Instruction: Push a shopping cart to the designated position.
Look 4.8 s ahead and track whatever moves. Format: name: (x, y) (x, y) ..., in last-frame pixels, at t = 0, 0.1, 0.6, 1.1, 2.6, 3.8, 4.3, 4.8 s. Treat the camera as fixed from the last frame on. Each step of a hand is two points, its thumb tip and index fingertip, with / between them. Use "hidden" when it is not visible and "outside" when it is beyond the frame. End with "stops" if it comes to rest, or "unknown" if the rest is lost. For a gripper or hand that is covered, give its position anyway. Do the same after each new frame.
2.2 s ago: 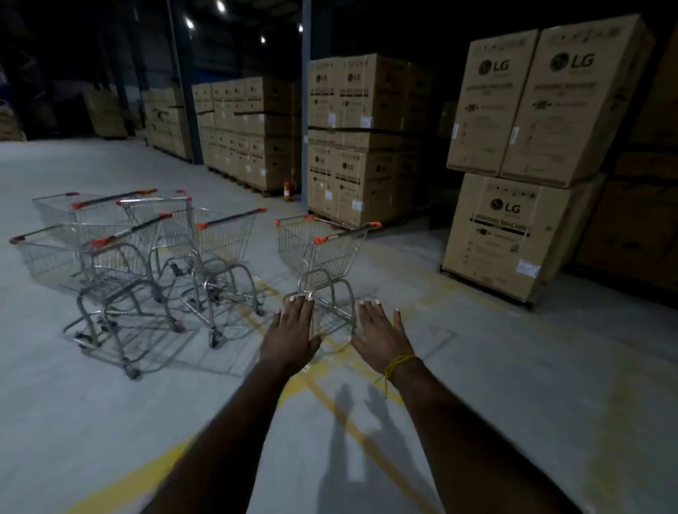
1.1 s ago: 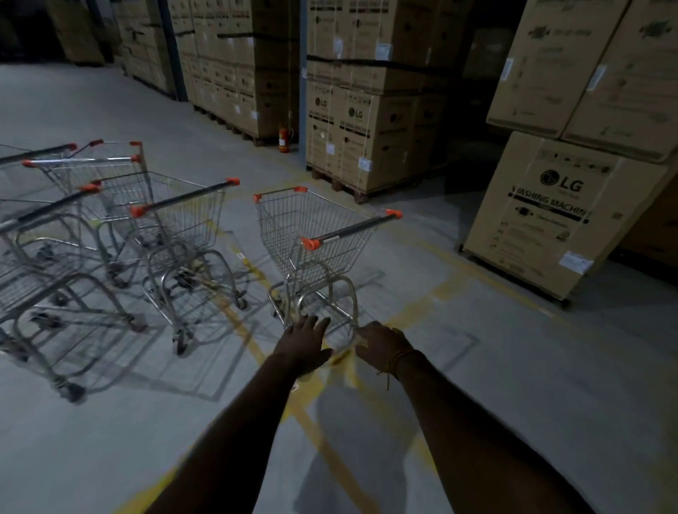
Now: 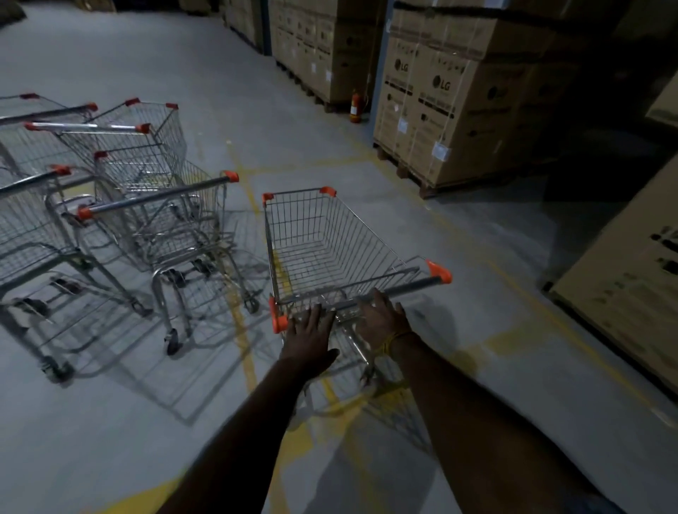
metal shopping cart with orange corners: (326, 260) (327, 258) (328, 258) (325, 285) outside hidden hidden hidden
left hand: (338, 348)/(330, 307) (340, 346)/(331, 306) (330, 344)/(324, 305) (303, 406)/(310, 356) outside unknown
right hand: (356, 322)/(358, 293) (363, 318)/(361, 290) (351, 320)/(356, 302) (332, 366)/(339, 350) outside unknown

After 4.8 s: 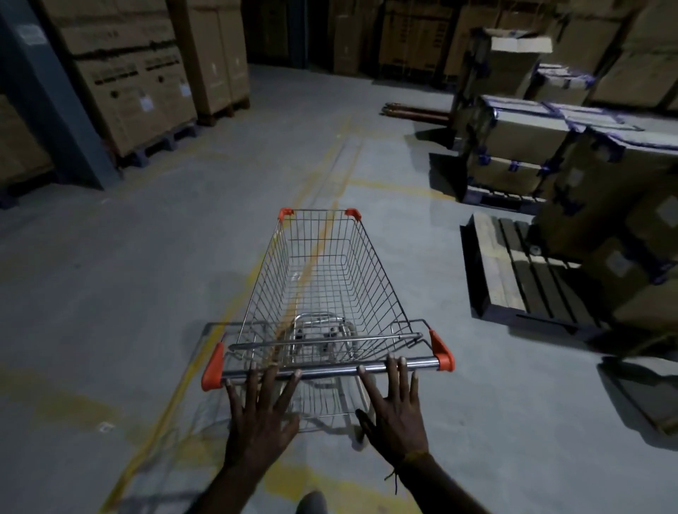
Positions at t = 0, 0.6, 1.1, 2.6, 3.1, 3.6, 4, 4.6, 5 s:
metal shopping cart with orange corners: (323, 291) (356, 186) (392, 142) (396, 78) (380, 69) (364, 60) (351, 56) (326, 53) (324, 51)
left hand: (297, 425)/(290, 381) (343, 285)/(340, 260) (369, 213)/(368, 200) (393, 124)/(387, 118) (383, 109)/(377, 105) (369, 96)/(364, 91) (362, 90)/(353, 85) (344, 87)/(333, 79) (343, 82)/(331, 76)
right hand: (359, 418)/(365, 369) (383, 289)/(385, 252) (402, 224)/(401, 197) (413, 125)/(404, 108) (402, 111)/(391, 100) (386, 97)/(374, 89) (374, 89)/(360, 81) (349, 81)/(336, 74) (343, 78)/(332, 68)

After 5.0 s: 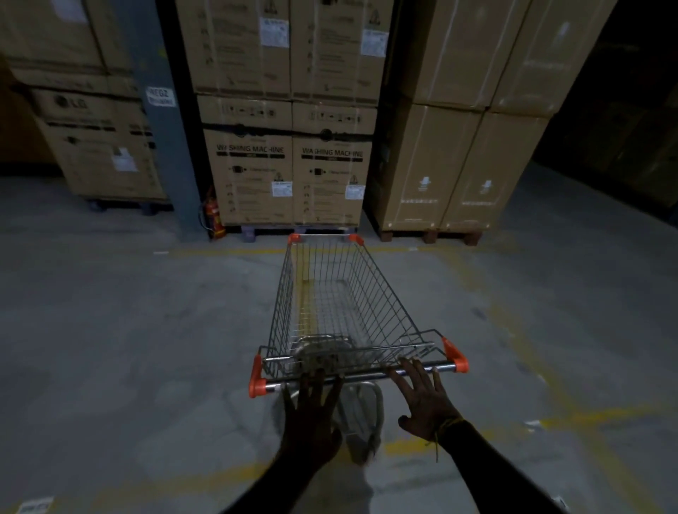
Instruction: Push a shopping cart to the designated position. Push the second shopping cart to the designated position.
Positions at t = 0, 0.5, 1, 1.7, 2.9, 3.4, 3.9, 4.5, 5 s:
metal shopping cart with orange corners: (339, 309) (378, 321) (373, 357) hidden hidden hidden hidden hidden hidden
left hand: (340, 457)/(338, 391) (368, 458)/(350, 401) outside unknown
right hand: (401, 432)/(387, 364) (418, 420)/(414, 362) outside/(217, 494) unknown

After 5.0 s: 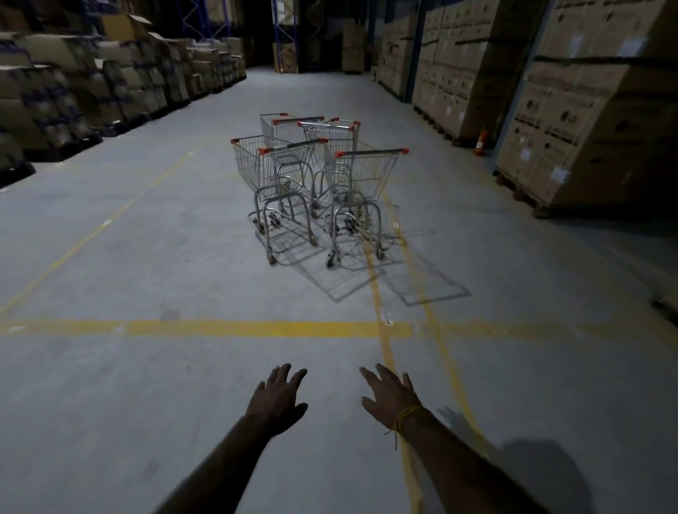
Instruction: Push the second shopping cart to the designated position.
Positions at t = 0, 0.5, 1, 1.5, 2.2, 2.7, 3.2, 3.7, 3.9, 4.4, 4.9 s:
metal shopping cart with orange corners: (360, 175) (360, 175) (360, 175) (360, 175) (359, 162) (358, 169) (374, 176) (404, 189) (420, 194) (441, 213) (445, 245)
left hand: (305, 402)/(302, 365) (327, 284)/(324, 264) (335, 214)/(334, 200) (354, 174)/(352, 162) (362, 158)/(360, 147) (364, 163)/(363, 154) (364, 173)/(366, 163) (364, 180)/(373, 171) (367, 183)/(379, 175) (366, 188)/(381, 184) (360, 200)/(378, 200)
right hand: (363, 394)/(364, 362) (362, 285)/(365, 269) (358, 221)/(363, 211) (375, 179)/(377, 170) (377, 150)/(380, 144) (377, 150)/(380, 153) (383, 161)/(386, 163) (390, 180)/(394, 178) (394, 184)/(398, 181) (381, 197)/(392, 194) (365, 214)/(377, 216)

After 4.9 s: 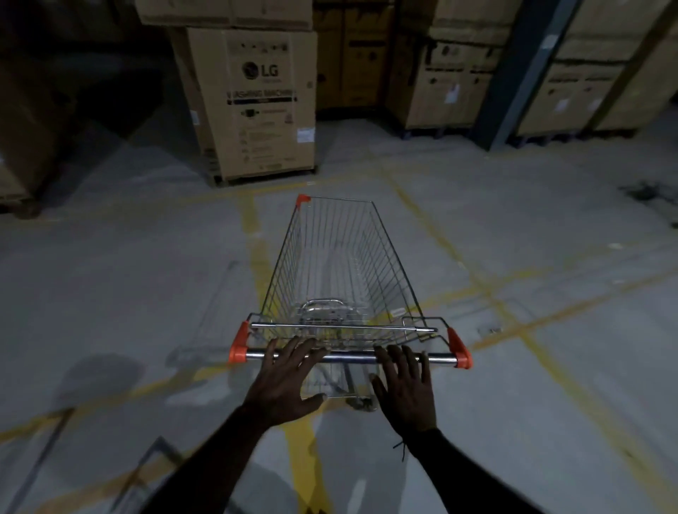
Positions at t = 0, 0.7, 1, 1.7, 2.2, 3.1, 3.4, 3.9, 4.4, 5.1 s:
metal shopping cart with orange corners: (341, 276) (500, 292) (552, 283) (638, 250) (676, 226) outside outside outside outside outside
left hand: (322, 403)/(323, 357) (461, 407)/(464, 353) (512, 372)/(520, 326) (599, 299)/(618, 270) (657, 268)/(663, 241) outside outside outside outside outside
right hand: (376, 378)/(381, 351) (504, 406)/(533, 372) (551, 376)/(583, 350) (634, 332)/(670, 302) outside outside outside outside outside outside

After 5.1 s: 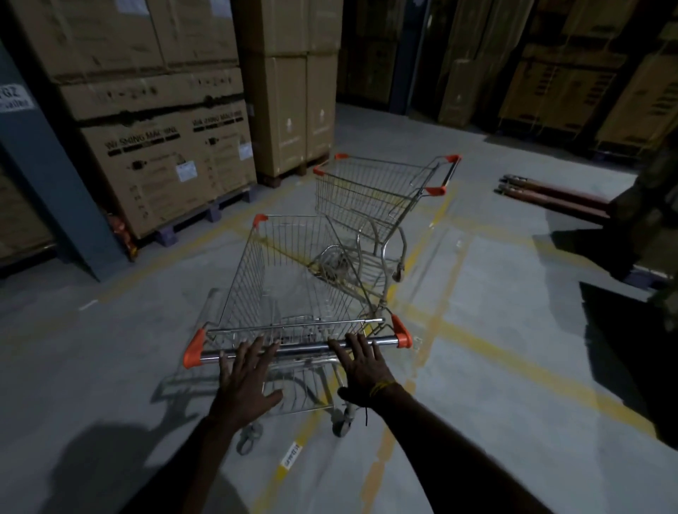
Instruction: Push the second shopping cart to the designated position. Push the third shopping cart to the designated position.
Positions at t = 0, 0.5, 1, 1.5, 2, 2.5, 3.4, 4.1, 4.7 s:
metal shopping cart with orange corners: (297, 284) (313, 251) (319, 228) (328, 230) (328, 230) (328, 230) hidden hidden hidden
left hand: (279, 406)/(275, 352) (325, 330)/(316, 288) (350, 283)/(338, 252) (365, 317)/(344, 299) (354, 441)/(313, 430) outside unknown
right hand: (339, 389)/(333, 335) (368, 315)/(360, 273) (385, 269)/(374, 238) (394, 293)/(382, 269) (373, 393)/(344, 376) outside unknown

